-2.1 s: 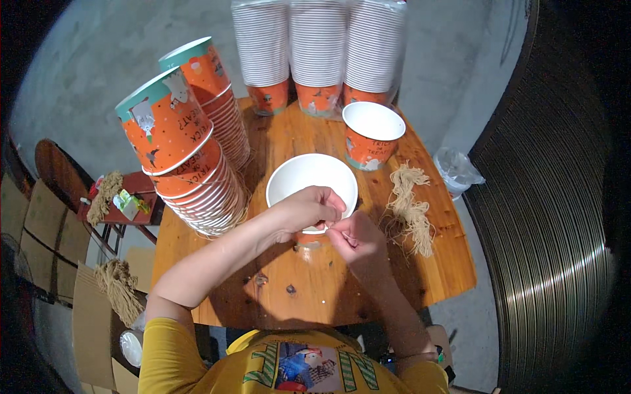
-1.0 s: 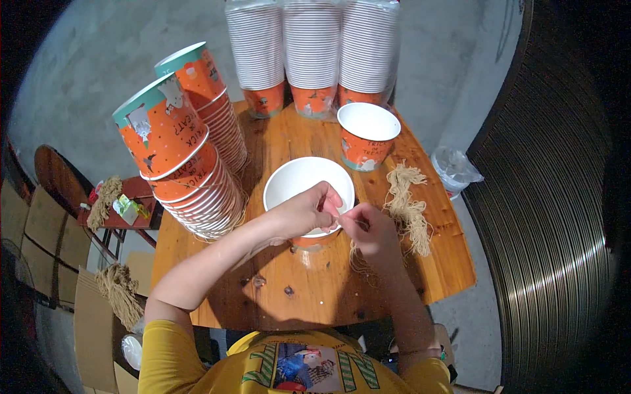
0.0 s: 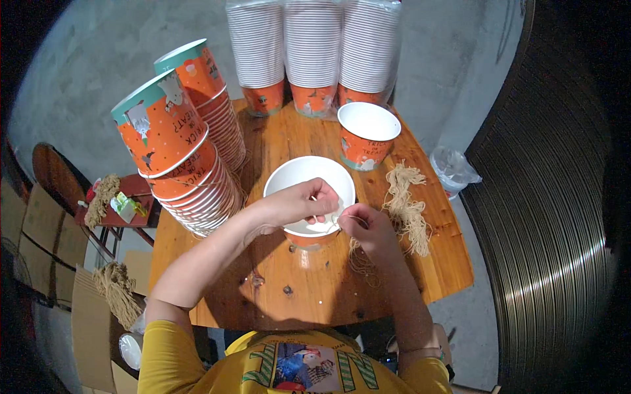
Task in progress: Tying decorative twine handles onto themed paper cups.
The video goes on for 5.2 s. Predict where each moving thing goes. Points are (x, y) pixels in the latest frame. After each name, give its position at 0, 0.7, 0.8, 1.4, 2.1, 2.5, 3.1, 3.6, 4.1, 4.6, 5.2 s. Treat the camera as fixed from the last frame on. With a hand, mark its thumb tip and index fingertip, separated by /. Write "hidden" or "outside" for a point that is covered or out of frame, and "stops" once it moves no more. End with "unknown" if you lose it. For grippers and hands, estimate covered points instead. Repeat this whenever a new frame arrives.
left hand: (338, 211)/(337, 202) (333, 224)/(332, 224) (331, 222)/(330, 220) (328, 219)/(327, 217) (333, 218)/(331, 208) (334, 217)/(331, 203) (336, 220)/(337, 207) (332, 220)/(335, 207) (337, 212)/(337, 204) (336, 215)/(337, 197) (335, 215)/(334, 196)

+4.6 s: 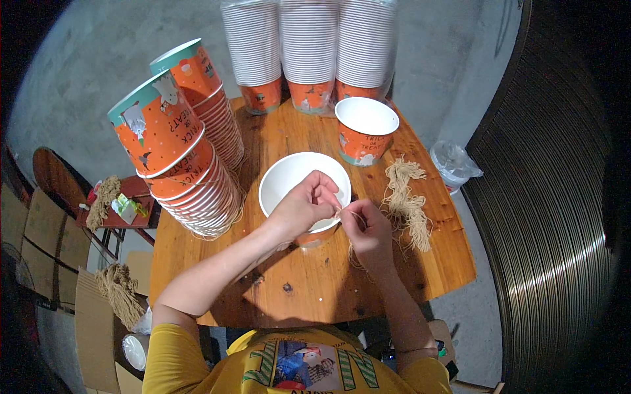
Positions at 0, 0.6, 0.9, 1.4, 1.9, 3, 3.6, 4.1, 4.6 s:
left hand: (334, 210)/(334, 192) (333, 210)/(331, 191) (332, 210)/(329, 191) (331, 210)/(326, 191) (341, 221)/(339, 203) (340, 219)/(336, 217) (338, 209)/(334, 208) stops

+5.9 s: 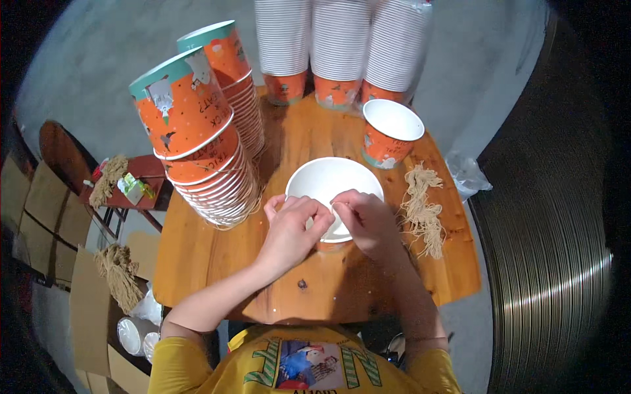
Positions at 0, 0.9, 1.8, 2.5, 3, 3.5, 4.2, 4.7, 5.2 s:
orange Halloween paper cup: (334, 200) (328, 198) (321, 224) (311, 225) (311, 225) (311, 225) (310, 211) (309, 219) (308, 219)
strand of jute twine: (332, 209) (346, 202) (323, 193) (344, 187) (368, 216) (342, 215) (352, 216) (344, 200) (343, 203)
left hand: (333, 222)/(324, 221) (321, 230)/(316, 231) (268, 217)/(274, 213) (365, 230)/(369, 194) (362, 291)/(371, 287) (332, 298)/(323, 295) (332, 248)/(337, 228) (290, 225)/(293, 215) (307, 233)/(311, 224)
right hand: (340, 206)/(340, 204) (360, 188)/(361, 189) (364, 185)/(361, 189) (405, 171)/(390, 163) (414, 214)/(400, 212) (374, 262)/(369, 247) (394, 237)/(393, 236) (337, 232)/(341, 229) (327, 241)/(332, 237)

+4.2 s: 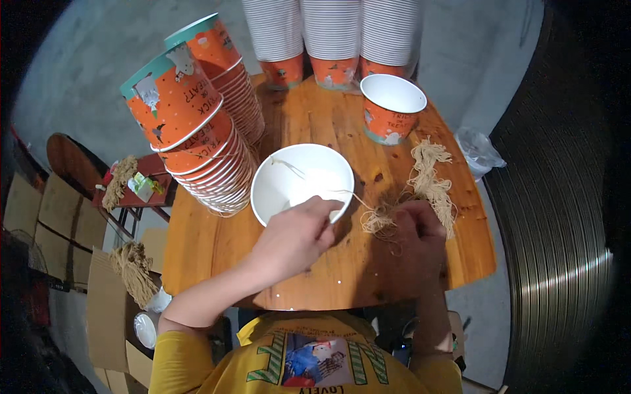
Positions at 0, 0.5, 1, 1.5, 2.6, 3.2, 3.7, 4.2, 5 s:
orange Halloween paper cup: (303, 190) (301, 199) (298, 198) (298, 197) (296, 198) (301, 198) (306, 200) (306, 200) (314, 201)
strand of jute twine: (350, 194) (339, 178) (336, 180) (337, 190) (342, 197) (353, 197) (335, 198) (353, 198) (358, 213)
left hand: (329, 229)/(334, 208) (282, 206)/(286, 196) (299, 213)/(305, 204) (306, 216)/(310, 202) (334, 220)/(333, 221) (343, 194)/(341, 198) (347, 217)/(347, 216) (356, 217)/(355, 221) (353, 221)/(354, 211)
right hand: (397, 215)/(395, 214) (334, 212)/(337, 207) (323, 221)/(325, 216) (333, 216)/(338, 213) (344, 226)/(346, 220) (351, 226)/(358, 225) (348, 212)/(355, 212) (365, 217)/(372, 211) (362, 227)/(367, 213)

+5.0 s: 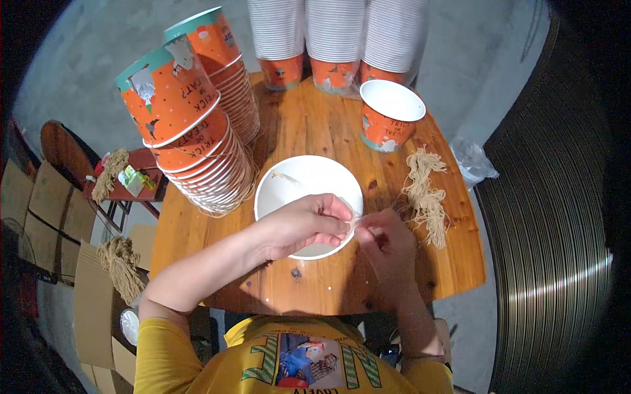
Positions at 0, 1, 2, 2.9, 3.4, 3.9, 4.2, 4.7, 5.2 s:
strand of jute twine: (352, 221) (323, 199) (358, 221) (354, 220) (357, 220) (358, 219) stops
left hand: (346, 228)/(348, 218) (360, 236)/(356, 237) (356, 228)/(358, 223) (343, 233)/(351, 219) (345, 223)/(343, 218) (349, 230)/(349, 219) (351, 228)/(351, 210) (349, 229)/(347, 210) (327, 202)/(320, 192)
right hand: (355, 234)/(361, 221) (360, 219)/(364, 212) (351, 240)/(357, 233) (357, 230)/(366, 225) (357, 232)/(366, 228) (361, 227)/(369, 227) (365, 226)/(371, 221) (362, 228)/(366, 217) (328, 207)/(341, 200)

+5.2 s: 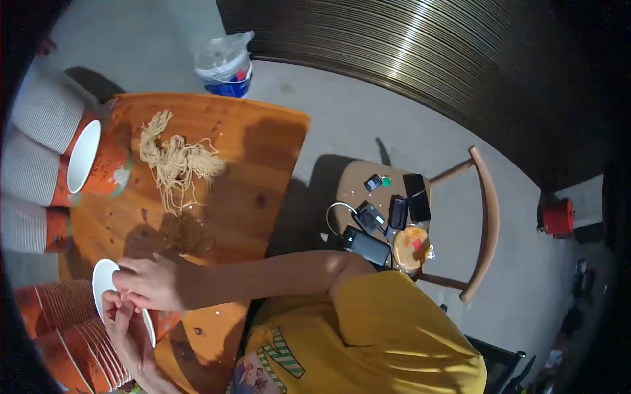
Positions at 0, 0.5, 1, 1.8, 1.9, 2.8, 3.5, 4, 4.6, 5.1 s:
left hand: (126, 303)/(119, 303) (140, 301)/(130, 299) (140, 294)/(128, 287) (140, 289)/(129, 283) (142, 288)/(129, 281) (146, 284)/(147, 282) (143, 289)/(146, 289) (151, 287)/(148, 284) (152, 283)/(152, 281) (148, 286)/(146, 284)
right hand: (133, 300)/(127, 289) (143, 291)/(140, 283) (150, 275)/(145, 269) (147, 278)/(142, 275) (147, 279)/(141, 277) (149, 265)/(146, 257) (154, 271)/(144, 260) (155, 267)/(142, 262) (153, 266)/(149, 263) (157, 273)/(149, 271)

